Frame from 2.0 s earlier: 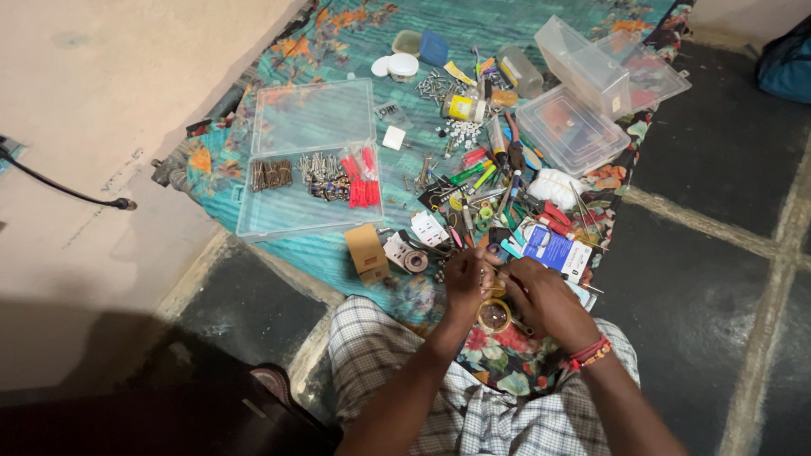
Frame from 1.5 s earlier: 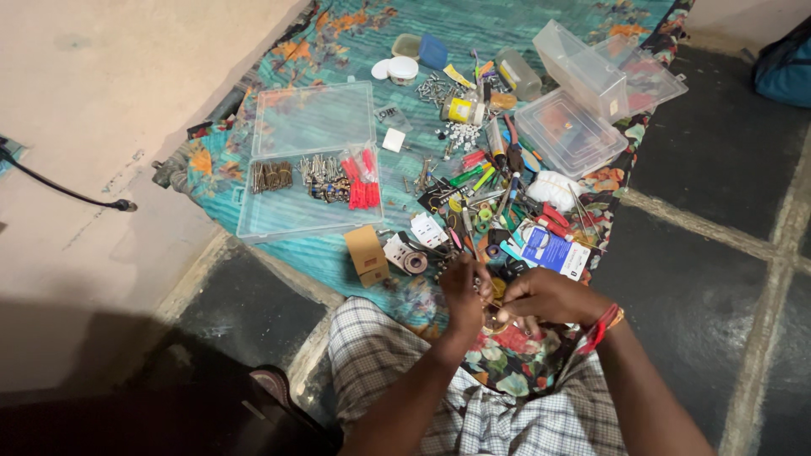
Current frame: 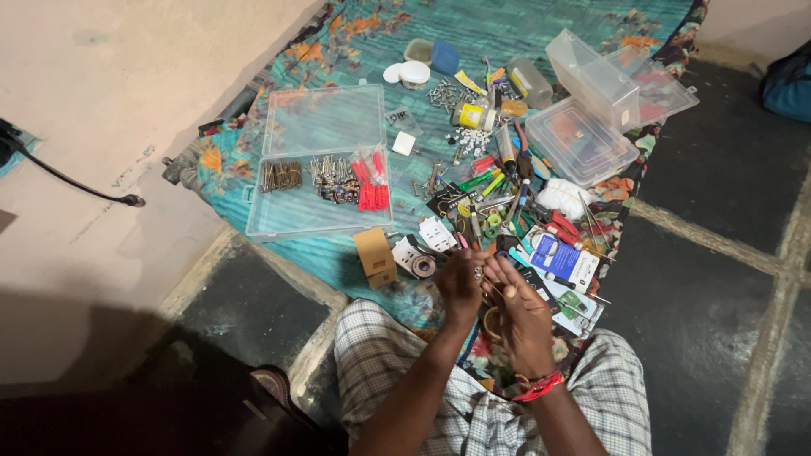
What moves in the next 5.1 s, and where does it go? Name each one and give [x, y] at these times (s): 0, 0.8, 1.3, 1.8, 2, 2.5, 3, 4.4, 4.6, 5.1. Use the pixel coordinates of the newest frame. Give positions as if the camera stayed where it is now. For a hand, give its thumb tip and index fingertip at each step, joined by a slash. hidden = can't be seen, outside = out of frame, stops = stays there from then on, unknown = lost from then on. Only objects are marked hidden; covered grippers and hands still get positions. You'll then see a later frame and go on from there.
bundle of metal bolts: [479, 274] [486, 276] [490, 278] [492, 284] [492, 283] [494, 285] [499, 291] [496, 292] [497, 291] [503, 292]
left hand: [466, 254]/[481, 257] [479, 251]/[493, 242] [486, 252]/[491, 224] [491, 262]/[487, 225] [489, 259]/[484, 230] [494, 258]/[490, 225] [501, 266]/[501, 237] [493, 264]/[515, 246] [493, 272]/[514, 248] [494, 282]/[516, 248]
right hand: [510, 287]/[502, 261] [488, 290]/[492, 256] [490, 291]/[495, 267] [489, 297]/[497, 276] [487, 296]/[499, 276] [490, 296]/[499, 280] [496, 301]/[496, 273] [491, 306]/[502, 279] stops

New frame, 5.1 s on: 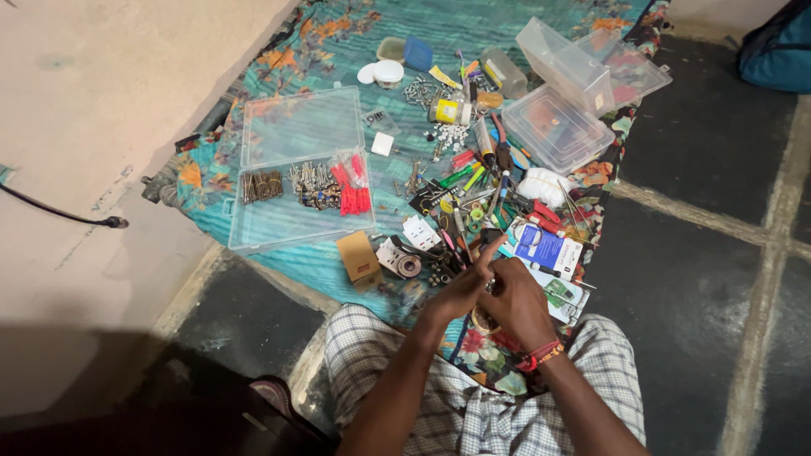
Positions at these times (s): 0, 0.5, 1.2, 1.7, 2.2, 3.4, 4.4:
bundle of metal bolts: [490, 284] [490, 285] [492, 283] [492, 276] [496, 269] [497, 260] [513, 270]
left hand: [480, 275]/[501, 239] [480, 267]/[496, 231] [491, 264]/[502, 247] [490, 272]/[497, 256] [493, 276]/[494, 245] [502, 268]/[493, 230] [518, 276]/[517, 241]
right hand: [482, 292]/[490, 270] [481, 295]/[492, 268] [485, 289]/[494, 267] [486, 282]/[489, 263] [494, 286]/[506, 258] [525, 253]/[526, 247] [522, 275]/[526, 262]

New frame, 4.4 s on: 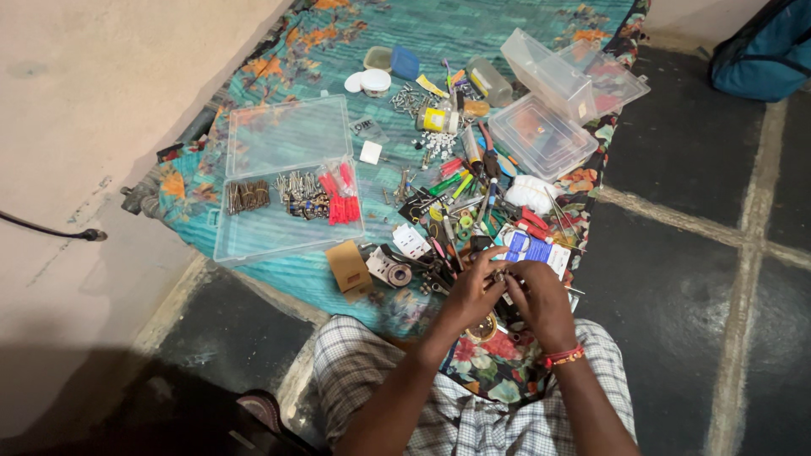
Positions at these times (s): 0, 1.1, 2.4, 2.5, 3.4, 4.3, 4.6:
bundle of metal bolts: [499, 276] [499, 276] [340, 251] [320, 246] [290, 224] hidden hidden
left hand: [504, 282]/[502, 248] [500, 285]/[501, 247] [336, 247]/[331, 232] [316, 244]/[311, 231] [278, 222]/[281, 213] [244, 229]/[249, 221] [220, 252]/[223, 244]
right hand: [507, 282]/[511, 269] [505, 282]/[504, 268] [340, 260]/[331, 243] [321, 256]/[313, 242] [295, 224]/[291, 226] [321, 214]/[312, 209] [345, 236]/[337, 235]

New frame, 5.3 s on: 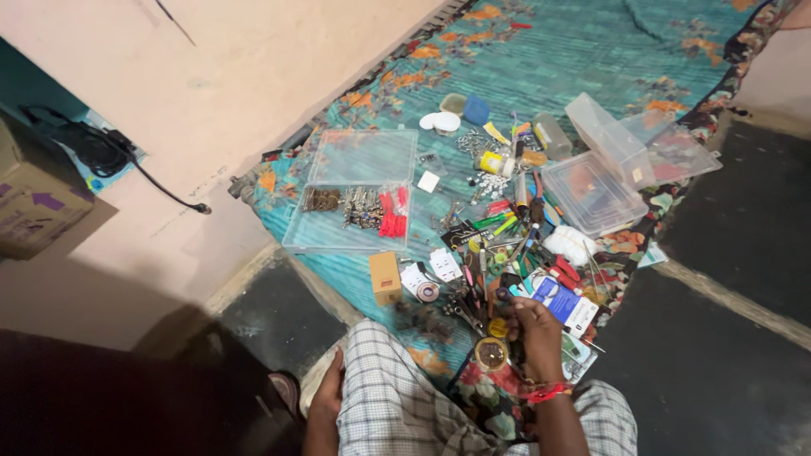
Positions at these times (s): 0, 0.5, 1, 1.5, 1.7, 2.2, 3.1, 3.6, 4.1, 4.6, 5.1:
bunch of silver screws: [452, 305] [452, 305] [452, 305] hidden hidden hidden [587, 354] [598, 356] [603, 357] [594, 360] [596, 363]
left hand: [341, 346]/[368, 357] [346, 324]/[332, 324] [491, 277]/[495, 272] [510, 326]/[514, 318] [538, 352]/[540, 346] [551, 357]/[553, 354] [584, 356]/[585, 338] [579, 350]/[590, 335] [576, 346]/[580, 324] [579, 346]/[586, 335] [577, 347]/[591, 342]
right hand: [520, 307]/[513, 302] [515, 312]/[504, 307] [512, 307]/[507, 305] [530, 330]/[525, 318] [556, 342]/[551, 329] [570, 357]/[563, 340] [593, 347]/[592, 341] [595, 350]/[597, 345] [589, 353]/[598, 345] [596, 349]/[599, 342] [587, 360]/[593, 357]

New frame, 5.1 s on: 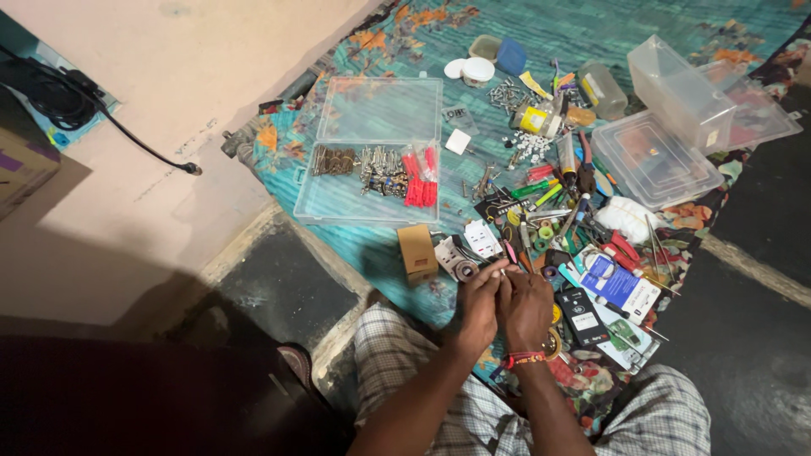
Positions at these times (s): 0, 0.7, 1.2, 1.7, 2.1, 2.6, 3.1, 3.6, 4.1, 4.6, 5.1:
bunch of silver screws: [504, 276] [506, 280] [512, 284] [520, 280] [471, 257] [480, 263] [480, 262] [494, 266] [495, 269] [482, 263] [498, 260]
left hand: [498, 270]/[509, 263] [498, 269]/[509, 268] [512, 279]/[525, 273] [511, 282]/[514, 268] [463, 243]/[473, 237] [474, 253]/[485, 251] [472, 254]/[484, 252] [486, 258]/[495, 261] [490, 265]/[499, 261] [479, 257]/[487, 253] [491, 259]/[501, 253]
right hand: [505, 278]/[510, 274] [509, 292]/[509, 264] [513, 293]/[514, 269] [529, 293]/[533, 264] [535, 290]/[534, 285] [508, 281]/[509, 276] [505, 277]/[506, 272] [506, 273]/[501, 255] [491, 275]/[491, 258] [495, 247]/[500, 242] [551, 252]/[547, 252]

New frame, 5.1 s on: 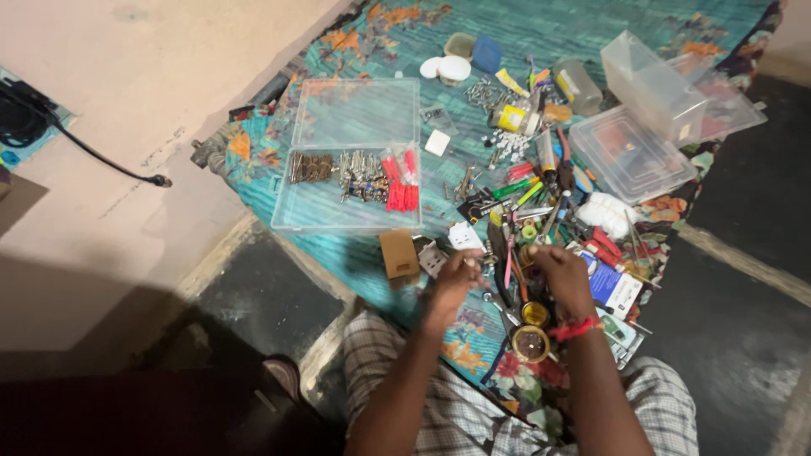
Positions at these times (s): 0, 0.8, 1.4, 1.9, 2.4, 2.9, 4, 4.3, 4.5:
bunch of silver screws: [482, 261] [524, 304] [530, 313] [553, 350] [559, 370] [564, 367] [554, 346] [553, 351] [554, 353]
left hand: [474, 261]/[484, 254] [525, 298]/[532, 301] [530, 302]/[541, 303] [555, 352]/[562, 312] [561, 377]/[579, 334] [563, 375]/[581, 322] [550, 365]/[588, 303] [553, 372]/[589, 308] [558, 372]/[589, 309]
right hand: [533, 252]/[529, 252] [547, 293]/[539, 294] [562, 298]/[548, 284] [556, 370]/[542, 331] [563, 384]/[550, 355] [564, 383]/[563, 360] [556, 365]/[561, 338] [554, 373]/[553, 340] [557, 371]/[555, 341]

